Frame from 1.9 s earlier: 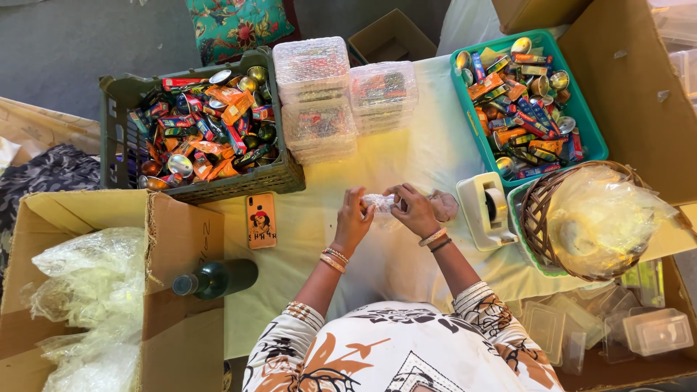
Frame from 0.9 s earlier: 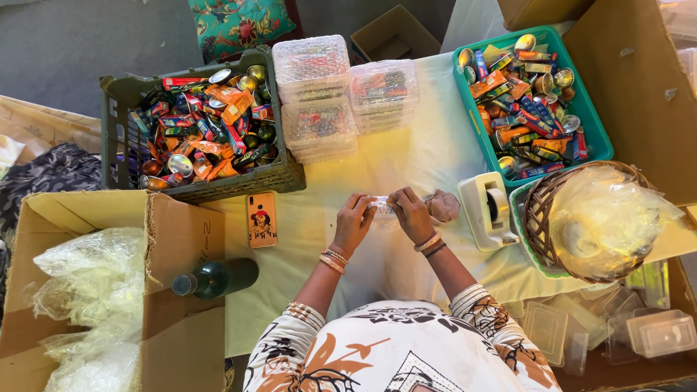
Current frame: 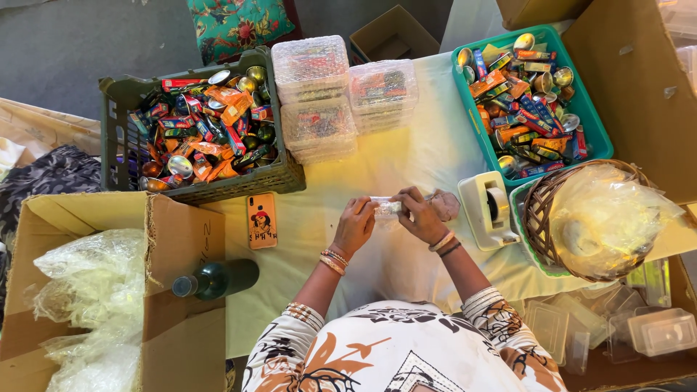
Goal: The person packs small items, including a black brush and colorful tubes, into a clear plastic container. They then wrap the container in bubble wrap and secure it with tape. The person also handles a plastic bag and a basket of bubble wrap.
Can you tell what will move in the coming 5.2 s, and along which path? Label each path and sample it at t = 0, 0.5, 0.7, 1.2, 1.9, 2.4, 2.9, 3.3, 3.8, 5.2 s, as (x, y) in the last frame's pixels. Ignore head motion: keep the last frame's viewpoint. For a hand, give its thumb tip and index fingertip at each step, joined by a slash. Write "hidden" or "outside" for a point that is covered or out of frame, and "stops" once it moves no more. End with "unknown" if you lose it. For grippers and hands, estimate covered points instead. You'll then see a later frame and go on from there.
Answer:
left hand: (371, 214)/(376, 204) (370, 209)/(374, 201) (371, 209)/(375, 206) (371, 209)/(375, 198) (375, 207)/(373, 201) (375, 216)/(378, 205) (376, 220)/(379, 206) (375, 224)/(386, 204) (373, 221)/(392, 201) (372, 223)/(392, 205)
right hand: (400, 214)/(391, 200) (396, 203)/(392, 200) (397, 205)/(392, 203) (394, 206)/(393, 200) (394, 206)/(394, 201) (396, 212)/(393, 205) (395, 220)/(391, 207) (395, 219)/(393, 206) (397, 216)/(403, 209) (515, 230)/(519, 233)

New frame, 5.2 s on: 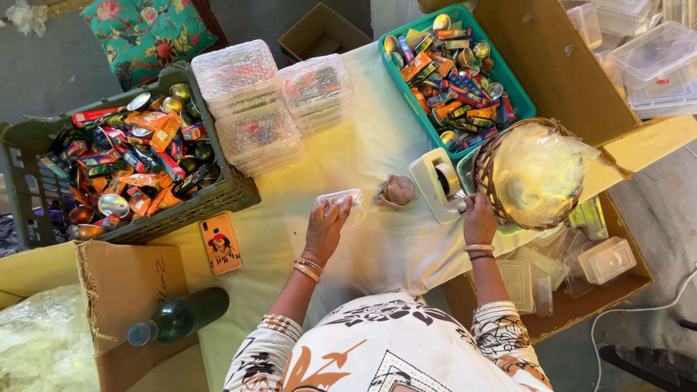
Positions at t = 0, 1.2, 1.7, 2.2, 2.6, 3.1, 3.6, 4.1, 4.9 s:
left hand: (334, 219)/(349, 197) (337, 217)/(350, 197) (338, 216)/(349, 196) (338, 218)/(345, 202) (336, 218)/(344, 199) (338, 217)/(349, 197) (336, 215)/(344, 194) (330, 217)/(331, 199) (330, 219)/(327, 203)
right hand: (467, 196)/(472, 198) (466, 224)/(470, 228) (385, 206)/(387, 206) (349, 194)/(355, 191) (351, 196)/(358, 185) (355, 197)/(358, 187) (357, 195)/(363, 184) (337, 203)/(333, 195) (337, 204)/(332, 198)

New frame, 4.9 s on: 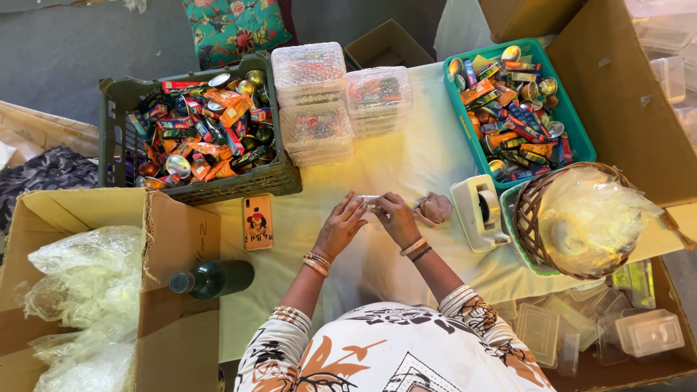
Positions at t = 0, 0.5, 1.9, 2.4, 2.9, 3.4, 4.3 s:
right hand: (375, 209)/(371, 202) (465, 209)/(470, 203) (510, 248)/(515, 248) (506, 248)/(506, 250) (468, 257)/(468, 258) (370, 208)/(373, 204) (366, 205)/(368, 199)

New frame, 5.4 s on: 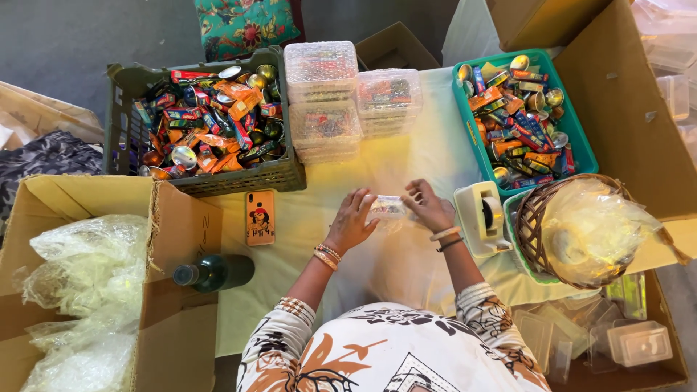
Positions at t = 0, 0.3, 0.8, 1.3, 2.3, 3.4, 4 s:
left hand: (377, 219)/(374, 196) (387, 212)/(382, 191) (366, 219)/(363, 210) (378, 218)/(371, 190) (388, 213)/(380, 197) (388, 212)/(379, 196) (388, 202)/(380, 197)
right hand: (399, 201)/(407, 191) (433, 207)/(432, 203) (410, 221)/(416, 198) (399, 223)/(399, 195) (410, 192)/(412, 188) (398, 212)/(405, 204) (392, 206)/(396, 190)

